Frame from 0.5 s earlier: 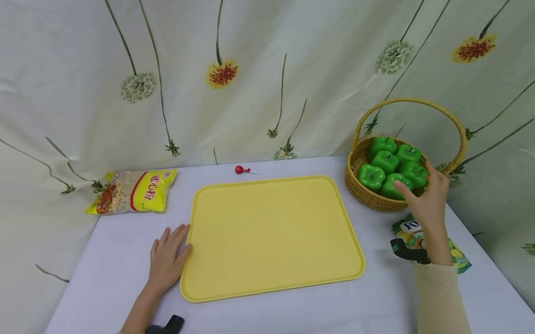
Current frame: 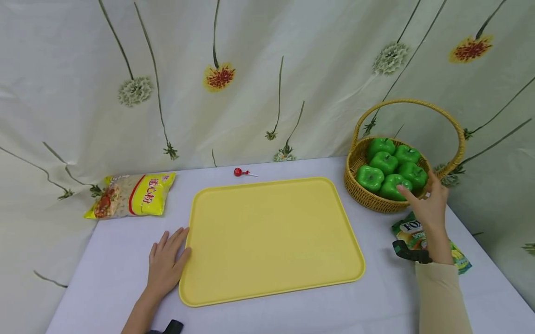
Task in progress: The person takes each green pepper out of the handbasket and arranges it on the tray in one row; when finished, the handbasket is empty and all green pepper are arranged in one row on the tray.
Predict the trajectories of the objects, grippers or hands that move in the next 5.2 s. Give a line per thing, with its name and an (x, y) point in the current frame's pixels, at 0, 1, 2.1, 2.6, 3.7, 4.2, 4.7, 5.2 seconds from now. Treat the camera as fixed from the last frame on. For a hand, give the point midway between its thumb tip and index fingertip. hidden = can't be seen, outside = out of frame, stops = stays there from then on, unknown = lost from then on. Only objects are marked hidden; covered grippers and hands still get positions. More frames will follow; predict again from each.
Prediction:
green bell pepper: (395, 187) (396, 187) (401, 181) (380, 172) (210, 203) (195, 213) stops
right hand: (405, 177) (393, 185) (398, 177) (377, 167) (201, 199) (185, 209) (190, 206) (260, 201)

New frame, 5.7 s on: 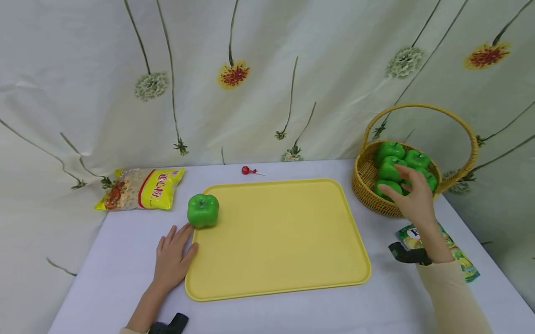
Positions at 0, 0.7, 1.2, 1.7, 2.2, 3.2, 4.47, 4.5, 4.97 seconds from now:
green bell pepper: (387, 189) (387, 189) (387, 189) (388, 190) (388, 190) (387, 176) (247, 205) (245, 205) (237, 206)
right hand: (375, 175) (384, 183) (381, 186) (379, 188) (380, 188) (391, 170) (246, 200) (245, 200) (236, 198)

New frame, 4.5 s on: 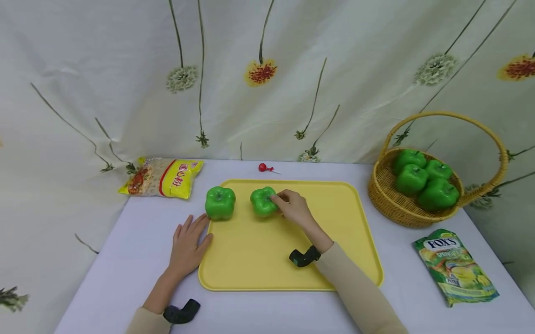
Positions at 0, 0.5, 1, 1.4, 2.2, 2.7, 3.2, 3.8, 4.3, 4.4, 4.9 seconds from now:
green bell pepper: (264, 201) (256, 202) (249, 202) stops
right hand: (262, 197) (253, 194) (246, 195) (245, 194) (244, 201) (244, 203) (265, 198) (378, 170) (419, 153) (418, 155) (410, 161)

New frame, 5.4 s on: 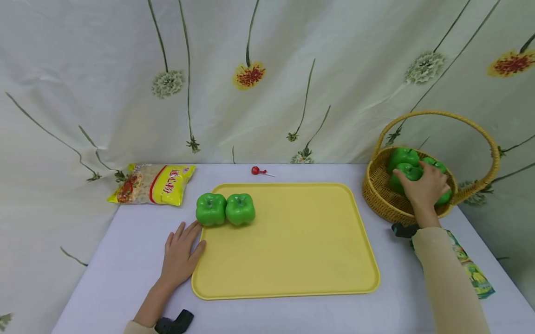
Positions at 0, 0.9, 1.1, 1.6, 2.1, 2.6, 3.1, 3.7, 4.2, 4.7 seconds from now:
green bell pepper: (405, 177) (404, 176) (404, 176) (407, 168) (404, 165) (356, 178) (299, 191) (273, 199) (269, 202) (268, 204)
right hand: (398, 164) (394, 171) (394, 171) (396, 167) (391, 160) (343, 176) (287, 189) (260, 197) (255, 201) (255, 203)

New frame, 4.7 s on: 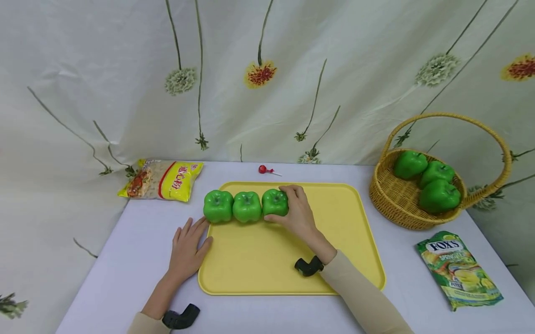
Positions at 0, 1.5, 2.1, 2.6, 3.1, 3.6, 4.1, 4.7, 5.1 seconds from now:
green bell pepper: (439, 197) (439, 197) (439, 197) (438, 193) (436, 193) (434, 193) (429, 193) (432, 182) (406, 179)
right hand: (262, 202) (433, 170) (427, 172) (423, 176) (423, 182) (419, 186) (414, 184) (418, 176) (390, 174)

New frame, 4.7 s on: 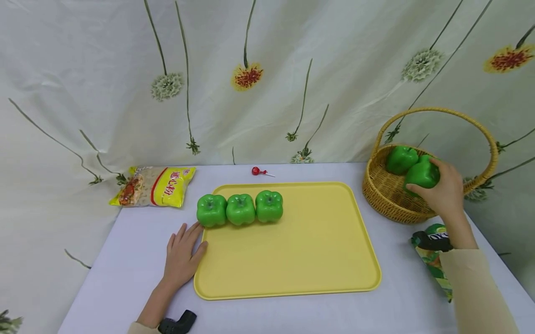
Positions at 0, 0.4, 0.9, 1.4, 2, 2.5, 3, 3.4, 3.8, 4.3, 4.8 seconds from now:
green bell pepper: (421, 177) (396, 175) (325, 192) (297, 204) (297, 209) stops
right hand: (409, 171) (380, 170) (308, 191) (278, 204) (281, 197) (359, 160) (431, 141) (430, 150) (427, 156) (425, 162) (425, 166)

